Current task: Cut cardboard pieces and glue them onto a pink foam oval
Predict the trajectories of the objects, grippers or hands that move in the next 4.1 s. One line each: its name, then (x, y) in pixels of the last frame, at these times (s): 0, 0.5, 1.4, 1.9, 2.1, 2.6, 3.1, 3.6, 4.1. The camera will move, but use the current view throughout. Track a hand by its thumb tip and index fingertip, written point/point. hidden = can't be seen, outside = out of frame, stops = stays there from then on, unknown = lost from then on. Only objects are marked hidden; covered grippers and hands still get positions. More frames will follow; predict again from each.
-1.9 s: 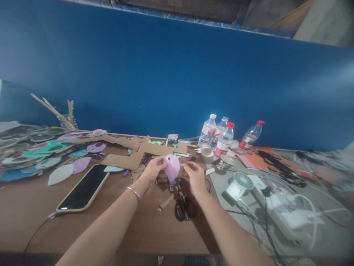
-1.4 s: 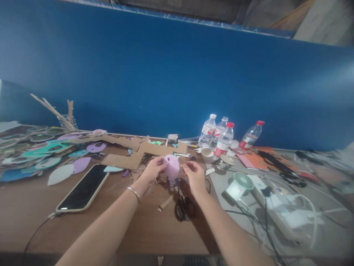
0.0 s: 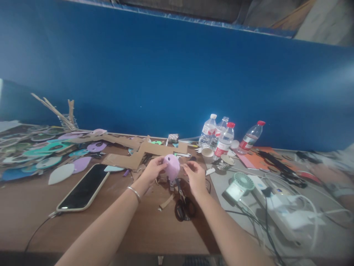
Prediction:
pink foam oval: (172, 167) (173, 167) (172, 167) (173, 167) (173, 167) (171, 165) (160, 159) (160, 161) (164, 165)
narrow cardboard strip: (166, 202) (166, 202) (166, 202) (166, 202) (166, 202) (166, 202) (165, 199) (179, 164) (177, 169)
left hand: (170, 164)/(170, 161) (170, 164)/(170, 161) (170, 164)/(170, 160) (170, 164)/(171, 161) (170, 164)/(171, 161) (168, 162)/(168, 159) (157, 157)/(156, 154) (160, 157)/(158, 151) (163, 161)/(161, 159)
right hand: (184, 165)/(185, 165) (184, 165)/(186, 165) (184, 165)/(185, 164) (185, 164)/(186, 165) (185, 164)/(186, 165) (188, 163)/(187, 163) (169, 200)/(169, 200) (186, 164)/(183, 161) (185, 165)/(185, 164)

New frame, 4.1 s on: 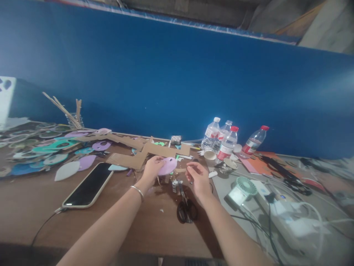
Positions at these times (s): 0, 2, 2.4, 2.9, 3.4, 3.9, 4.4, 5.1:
pink foam oval: (168, 166) (168, 176) stops
narrow cardboard strip: (180, 170) (172, 178) hidden hidden hidden hidden hidden hidden
right hand: (189, 167)/(188, 166) (179, 180)/(176, 176) (178, 181)/(175, 178) (178, 181)/(175, 179) stops

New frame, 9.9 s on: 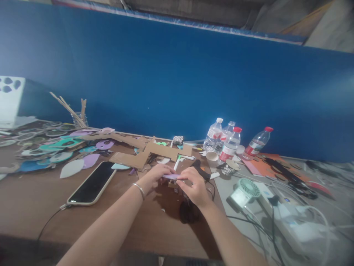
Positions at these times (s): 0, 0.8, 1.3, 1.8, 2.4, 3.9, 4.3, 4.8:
pink foam oval: (171, 177) (171, 176) (171, 176) (172, 172) (167, 161) hidden (159, 154) (159, 154)
left hand: (171, 175)/(175, 174) (171, 175)/(175, 174) (171, 175)/(175, 174) (169, 171)/(173, 170) (162, 161)/(162, 156) unknown
right hand: (179, 181)/(178, 180) (179, 180)/(178, 179) (180, 180)/(178, 179) (183, 177)/(181, 178) (188, 173)/(187, 175) (185, 174)/(188, 175) (187, 171)/(185, 175) (187, 171)/(189, 175)

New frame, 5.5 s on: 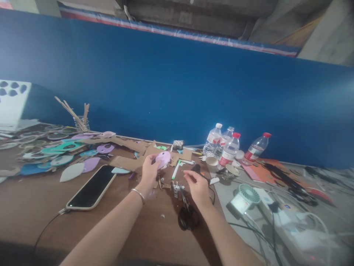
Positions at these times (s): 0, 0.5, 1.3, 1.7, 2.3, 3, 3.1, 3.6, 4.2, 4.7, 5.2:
pink foam oval: (163, 159) (171, 160) (169, 159) (170, 159) (170, 159) (176, 163) stops
left hand: (160, 161)/(158, 156) (168, 164)/(165, 155) (167, 163)/(164, 155) (166, 163)/(164, 156) (167, 164)/(165, 155) (172, 165)/(169, 157) (172, 165)/(169, 157) (174, 168)/(171, 155) (174, 170)/(175, 157) stops
right hand: (187, 175)/(184, 173) (183, 178)/(185, 170) (187, 175)/(189, 178) (186, 177)/(180, 177) (183, 176)/(184, 178) (187, 174)/(185, 167) (187, 174)/(185, 167) (189, 173)/(190, 174) stops

